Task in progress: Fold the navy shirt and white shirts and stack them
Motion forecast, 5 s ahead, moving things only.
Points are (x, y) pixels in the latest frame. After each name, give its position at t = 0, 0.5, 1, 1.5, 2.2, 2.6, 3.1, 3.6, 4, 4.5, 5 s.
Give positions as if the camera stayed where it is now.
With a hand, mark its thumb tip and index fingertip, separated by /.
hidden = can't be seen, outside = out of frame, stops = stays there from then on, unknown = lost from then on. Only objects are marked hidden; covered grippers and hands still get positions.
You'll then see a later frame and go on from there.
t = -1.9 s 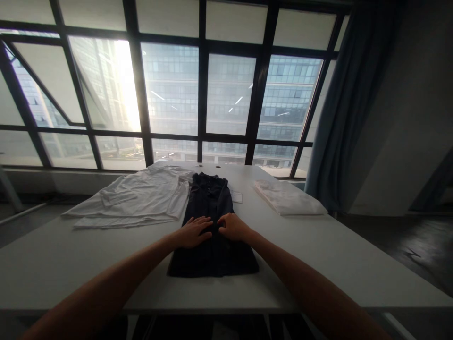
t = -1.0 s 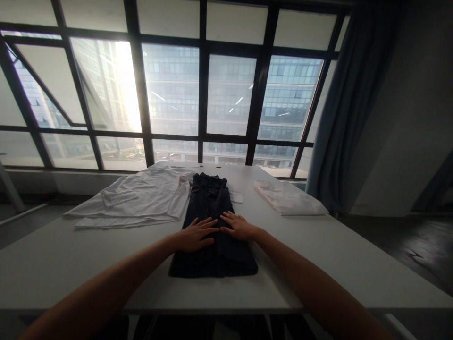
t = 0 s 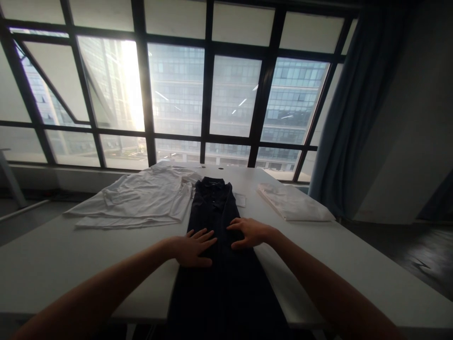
navy collared shirt: (218, 250) (215, 231) (215, 229) (215, 232) (216, 233) (214, 230) (214, 226) (216, 237) (216, 234) (218, 233) (227, 236)
left hand: (209, 259)/(218, 240) (198, 196)/(202, 195) (202, 196)/(202, 191) (209, 200)/(205, 194) unknown
right hand: (231, 244)/(226, 228) (232, 196)/(226, 194) (227, 198)/(224, 190) (220, 196)/(223, 190) (233, 188)/(234, 190) (230, 186)/(231, 186) (226, 182)/(229, 180) (223, 208)/(223, 202) (245, 221)/(234, 215) (243, 241)/(228, 229) (261, 230)/(249, 236)

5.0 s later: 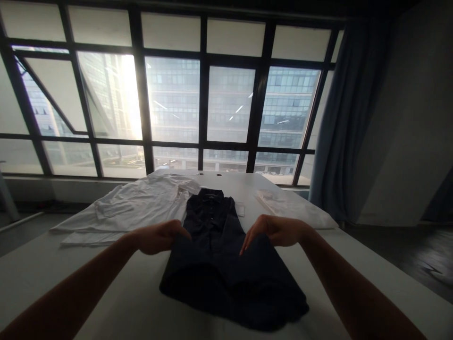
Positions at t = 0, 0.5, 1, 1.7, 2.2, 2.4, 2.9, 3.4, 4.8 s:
navy collared shirt: (221, 253) (212, 216) (212, 224) (214, 219) (213, 220) (212, 218) (212, 223) (213, 234) (220, 233)
left hand: (187, 244)/(188, 252) (200, 193)/(196, 199) (196, 191)/(196, 191) (204, 205)/(203, 200) (202, 231)/(198, 220) (192, 230)/(185, 219) (190, 241)/(187, 232) (209, 233)/(206, 223) (211, 236)/(211, 229)
right hand: (257, 246)/(245, 253) (227, 195)/(232, 201) (227, 199)/(227, 193) (227, 204)/(231, 200) (231, 221)/(236, 214) (232, 228)/(239, 217) (239, 246)/(239, 236) (221, 227)/(223, 217) unknown

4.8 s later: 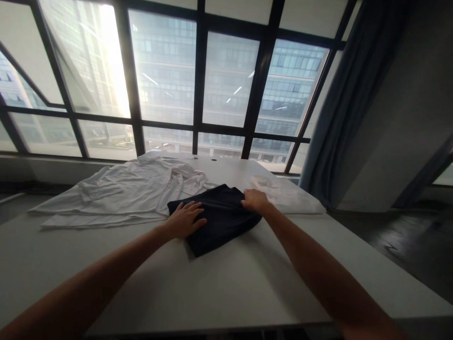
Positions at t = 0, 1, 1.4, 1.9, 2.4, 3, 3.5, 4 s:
navy collared shirt: (214, 217) (212, 223) (216, 223) (216, 229) (221, 225) (286, 177) (288, 194) (299, 194)
left hand: (206, 220)/(205, 213) (196, 213)/(197, 204) (191, 209)/(190, 207) (200, 207)/(188, 210) unknown

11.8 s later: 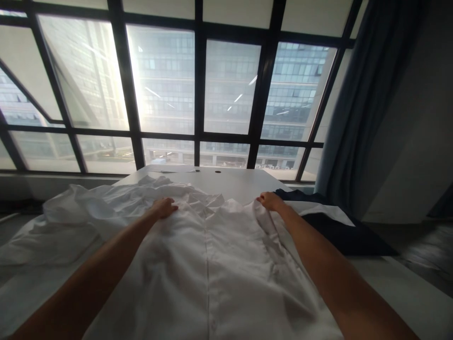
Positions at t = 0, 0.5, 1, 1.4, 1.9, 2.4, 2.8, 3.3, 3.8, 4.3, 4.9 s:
left hand: (177, 206)/(174, 204) (174, 203)/(175, 200) (193, 192)/(191, 194) (193, 198)/(192, 196) (201, 201)/(201, 194) (202, 207)/(205, 202) (206, 204)/(206, 202) (206, 200)/(205, 203) (207, 203)/(206, 205) (206, 206)/(207, 203) (207, 207)/(208, 206)
right hand: (258, 198)/(261, 202) (285, 195)/(286, 194) unknown

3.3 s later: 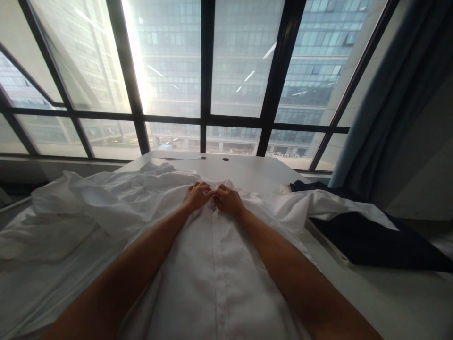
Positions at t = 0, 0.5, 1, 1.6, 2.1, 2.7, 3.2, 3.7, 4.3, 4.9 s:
white button-up shirt: (215, 262) (215, 266) (215, 265) (216, 263) (216, 263) (215, 263) (214, 270) (213, 279) (215, 261) (216, 289)
left hand: (212, 191)/(212, 194) (214, 195)/(212, 197) (213, 197)/(214, 194) (214, 199)/(214, 198) (214, 198)/(215, 197) (214, 197)/(216, 196) (211, 199)/(213, 199) (212, 193)/(212, 194) (204, 190)/(200, 187) (211, 203)/(207, 193)
right hand: (215, 197)/(212, 195) (216, 196)/(213, 193) (218, 198)/(214, 194) (219, 199)/(215, 198) (219, 198)/(215, 197) (218, 196)/(217, 200) (216, 196)/(216, 202) (218, 193)/(216, 190) (226, 190)/(229, 182) (222, 202)/(223, 200)

